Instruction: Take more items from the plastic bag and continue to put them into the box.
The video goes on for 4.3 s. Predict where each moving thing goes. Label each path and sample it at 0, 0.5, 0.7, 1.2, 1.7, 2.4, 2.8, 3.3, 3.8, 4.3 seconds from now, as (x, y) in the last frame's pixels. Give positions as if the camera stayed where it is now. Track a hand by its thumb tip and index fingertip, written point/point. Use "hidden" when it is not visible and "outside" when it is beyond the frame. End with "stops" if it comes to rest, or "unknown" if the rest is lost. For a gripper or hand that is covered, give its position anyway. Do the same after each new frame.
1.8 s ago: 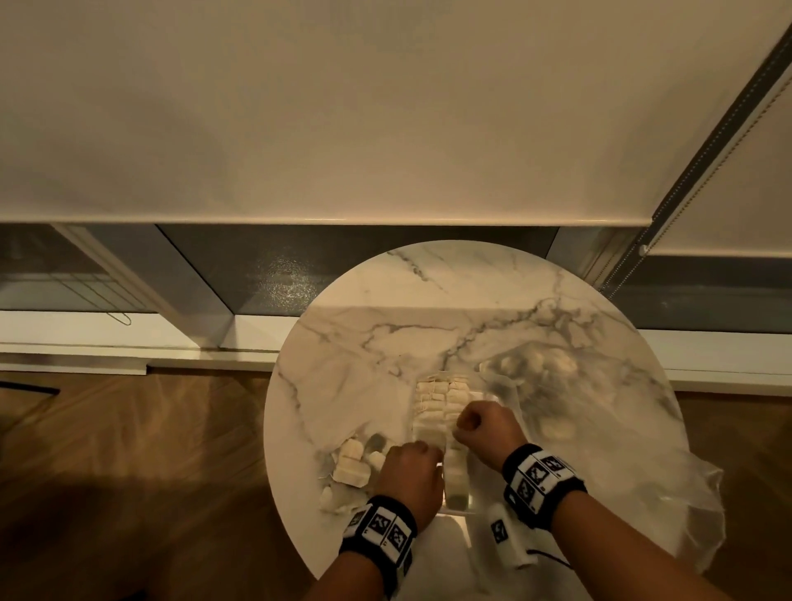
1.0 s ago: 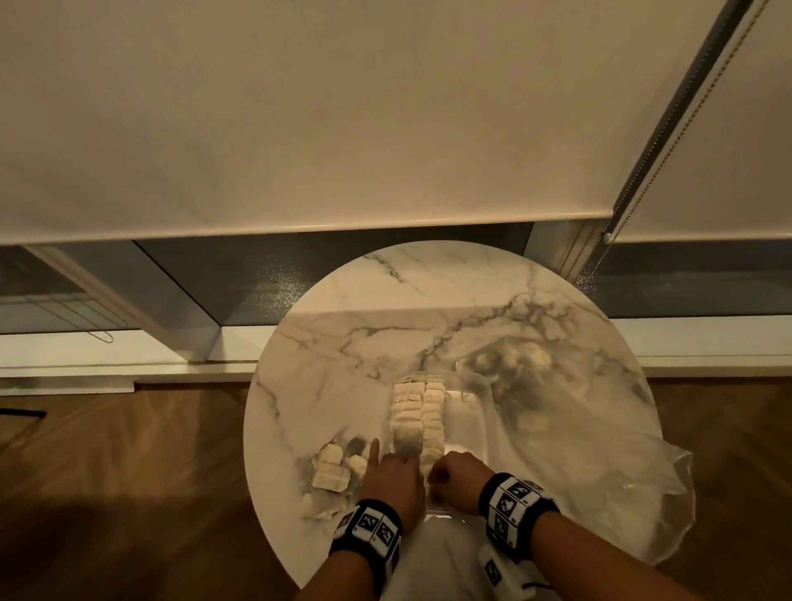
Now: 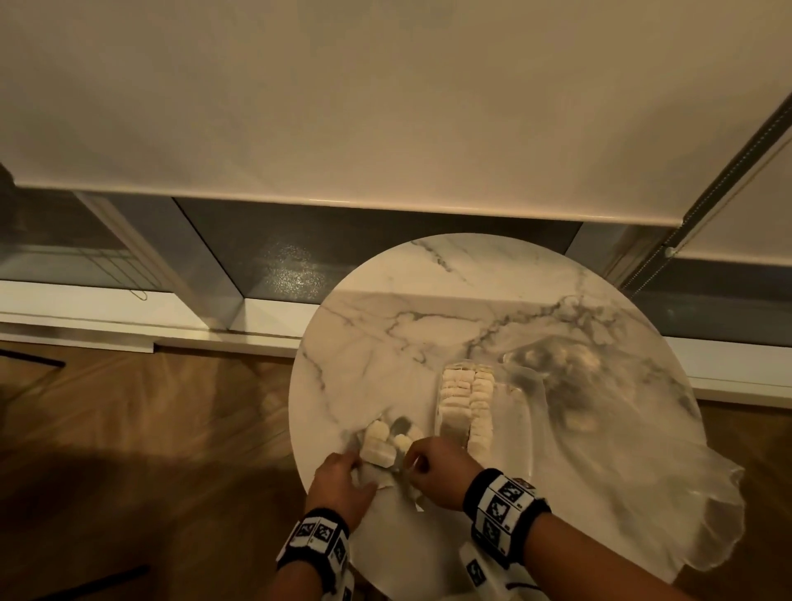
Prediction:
small white sachet: (375, 476) (372, 474) (369, 444) (396, 438) (447, 431) stops
left hand: (376, 481)/(364, 462) (362, 459)/(362, 460) (359, 449)/(363, 461) (387, 445)/(395, 460) (419, 441)/(425, 455) (440, 446)/(434, 443) (439, 447)/(433, 444) (416, 437)/(418, 433) (369, 431)/(367, 413) (374, 404)/(374, 402)
right hand: (409, 470)/(404, 466) (393, 477)/(390, 476) (386, 455)/(388, 436) (404, 433)/(401, 435) (457, 427)/(454, 430) (457, 430)/(449, 430) (469, 414)/(465, 405) (462, 427)/(451, 421) (505, 433)/(495, 423) (475, 450)/(460, 438)

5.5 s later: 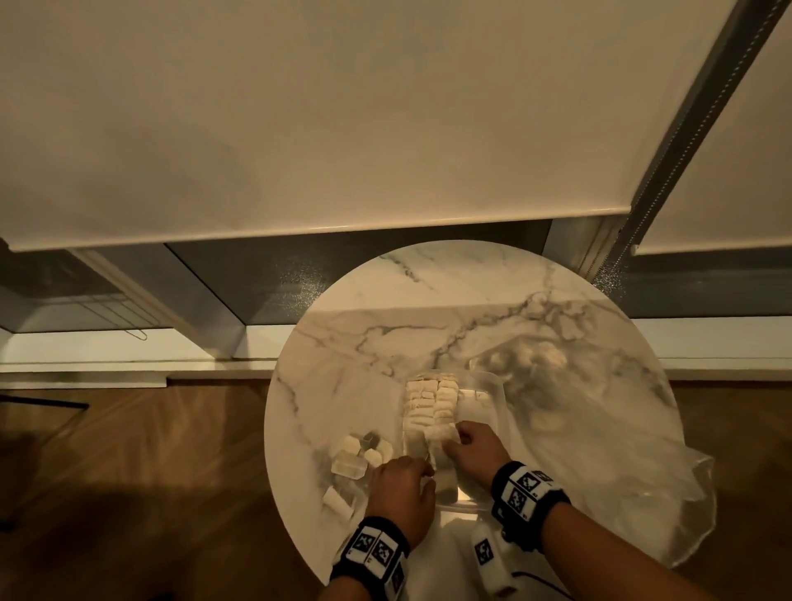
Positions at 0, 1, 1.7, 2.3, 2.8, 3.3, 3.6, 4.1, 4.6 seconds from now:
small white sachet: (337, 502) (337, 502) (337, 502) (337, 502) (337, 502) (339, 494) (332, 479) (350, 459) (413, 439)
left hand: (432, 476)/(434, 470) (440, 479)/(432, 466) (436, 478)/(425, 463) (352, 487)/(352, 471) (330, 501)/(345, 476) (344, 501)/(351, 490) (333, 476)/(334, 473) (349, 461)/(349, 460) (378, 455)/(376, 451)
right hand: (445, 443)/(441, 444) (449, 471)/(451, 447) (451, 479)/(453, 471) (457, 470)/(449, 470) (430, 481)/(422, 485) (414, 471)/(409, 471) (403, 463)/(392, 458) (343, 469)/(344, 451) (421, 436)/(421, 432)

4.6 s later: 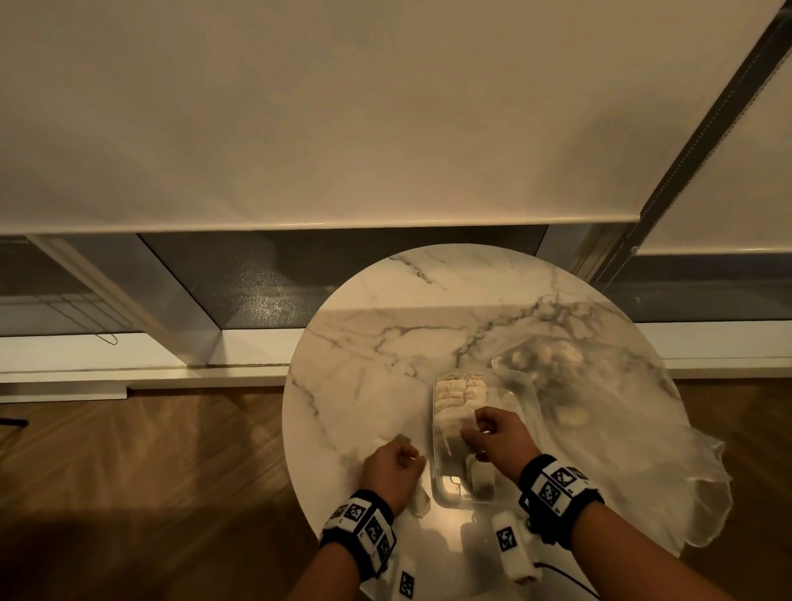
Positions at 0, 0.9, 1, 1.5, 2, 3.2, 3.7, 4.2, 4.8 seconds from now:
small white sachet: (457, 437) (456, 449) (459, 450) hidden hidden (458, 470) stops
left hand: (423, 455)/(419, 451) (446, 465)/(432, 435) (451, 468)/(447, 443) (461, 445)/(457, 441) (457, 451)/(457, 434) (484, 479)/(458, 465) (481, 481)/(466, 473) (368, 471)/(359, 472) (379, 467)/(369, 474)
right hand: (465, 434)/(465, 430) (469, 462)/(456, 442) (479, 453)/(467, 435) (489, 482)/(493, 446) (486, 475)/(493, 449) (504, 473)/(498, 453) (504, 486)/(484, 475) (494, 462)/(480, 457) (492, 467)/(483, 460)

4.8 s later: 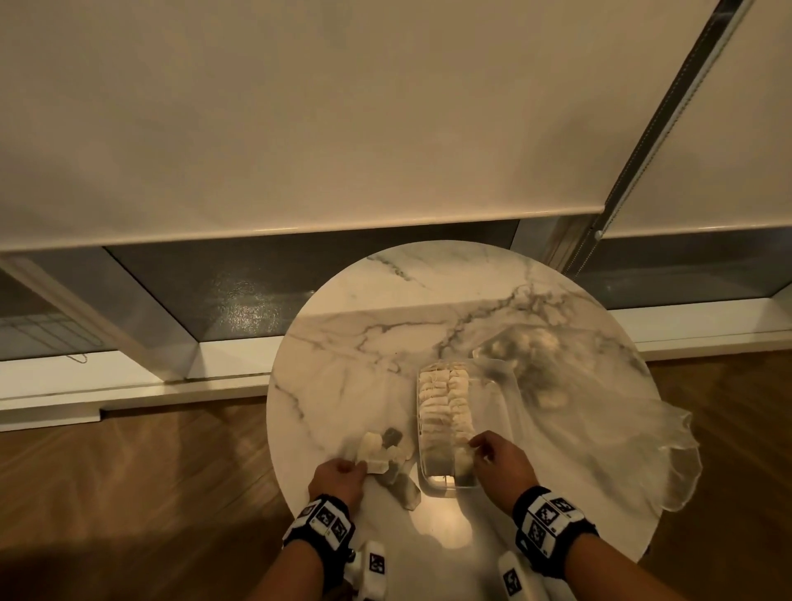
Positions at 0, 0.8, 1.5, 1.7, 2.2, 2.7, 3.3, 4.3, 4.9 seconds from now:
small white sachet: (372, 462) (426, 416) (487, 382) (490, 392) (477, 383) (477, 375) stops
small white sachet: (370, 442) (370, 442) (370, 442) (370, 442) (370, 442) (370, 442) hidden (366, 438) (461, 417)
left hand: (367, 464)/(358, 472) (423, 426)/(419, 425) (425, 427)/(412, 414) (424, 441)/(409, 425) (429, 448)/(424, 433) (431, 448)/(424, 432) (398, 432)/(397, 438) (368, 441)/(363, 442) (460, 423)/(454, 419)
right hand: (478, 454)/(469, 447) (441, 410)/(440, 414) (493, 381)/(495, 385) (503, 389)/(498, 393) (488, 370)/(479, 374) (491, 362)/(486, 367) (489, 388)/(487, 386) (469, 430)/(464, 427) (457, 413)/(457, 415)

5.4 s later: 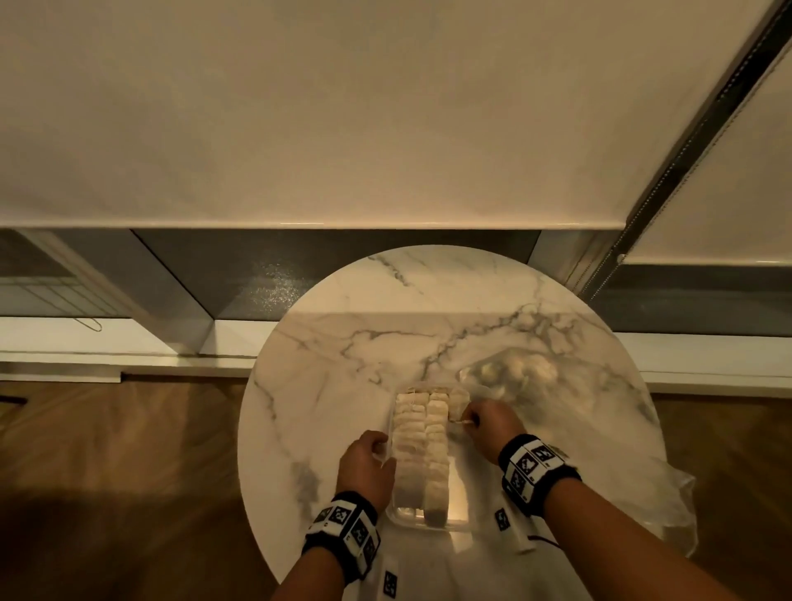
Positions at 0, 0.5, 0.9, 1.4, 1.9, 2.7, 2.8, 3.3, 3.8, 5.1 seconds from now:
small white sachet: (356, 474) (356, 474) (356, 474) (356, 474) (356, 474) (337, 468) (342, 464) (388, 458) (454, 419) (453, 411)
left hand: (392, 460)/(387, 439) (387, 459)/(387, 441) (388, 457)/(387, 439) (362, 449)/(356, 452) (351, 488)/(347, 476) (343, 483)/(335, 484) (352, 482)/(341, 477) (399, 487)/(391, 465) (394, 475)/(375, 442) (391, 475)/(390, 452)
right hand: (466, 423)/(465, 432) (468, 397)/(462, 402) (467, 392)/(467, 391) (470, 416)/(468, 409) (438, 469)/(432, 462) (417, 471)/(413, 462) (406, 467)/(403, 460) (397, 451)/(395, 453) (468, 425)/(464, 423) (468, 402)/(462, 402)

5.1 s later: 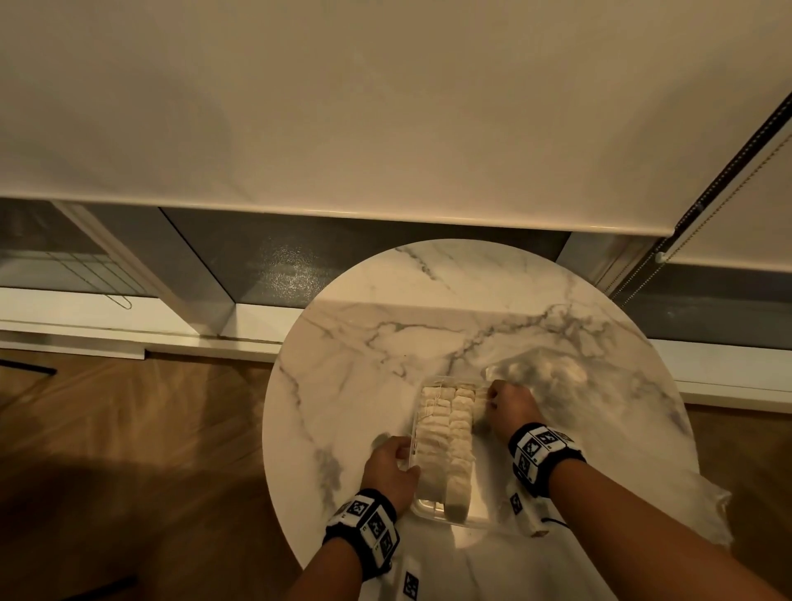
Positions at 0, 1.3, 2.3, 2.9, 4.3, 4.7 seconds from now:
small white sachet: (394, 458) (394, 458) (403, 448) (454, 443) (480, 430) (481, 422)
left hand: (415, 469)/(414, 446) (384, 457)/(394, 440) (408, 452)/(404, 446) (462, 456)/(451, 452) (410, 456)/(409, 451) (411, 456)/(409, 450)
right hand: (496, 401)/(489, 400) (478, 468)/(471, 465) (436, 450)/(436, 444) (459, 438)/(463, 441) (489, 423)/(482, 431) (495, 407)/(490, 417)

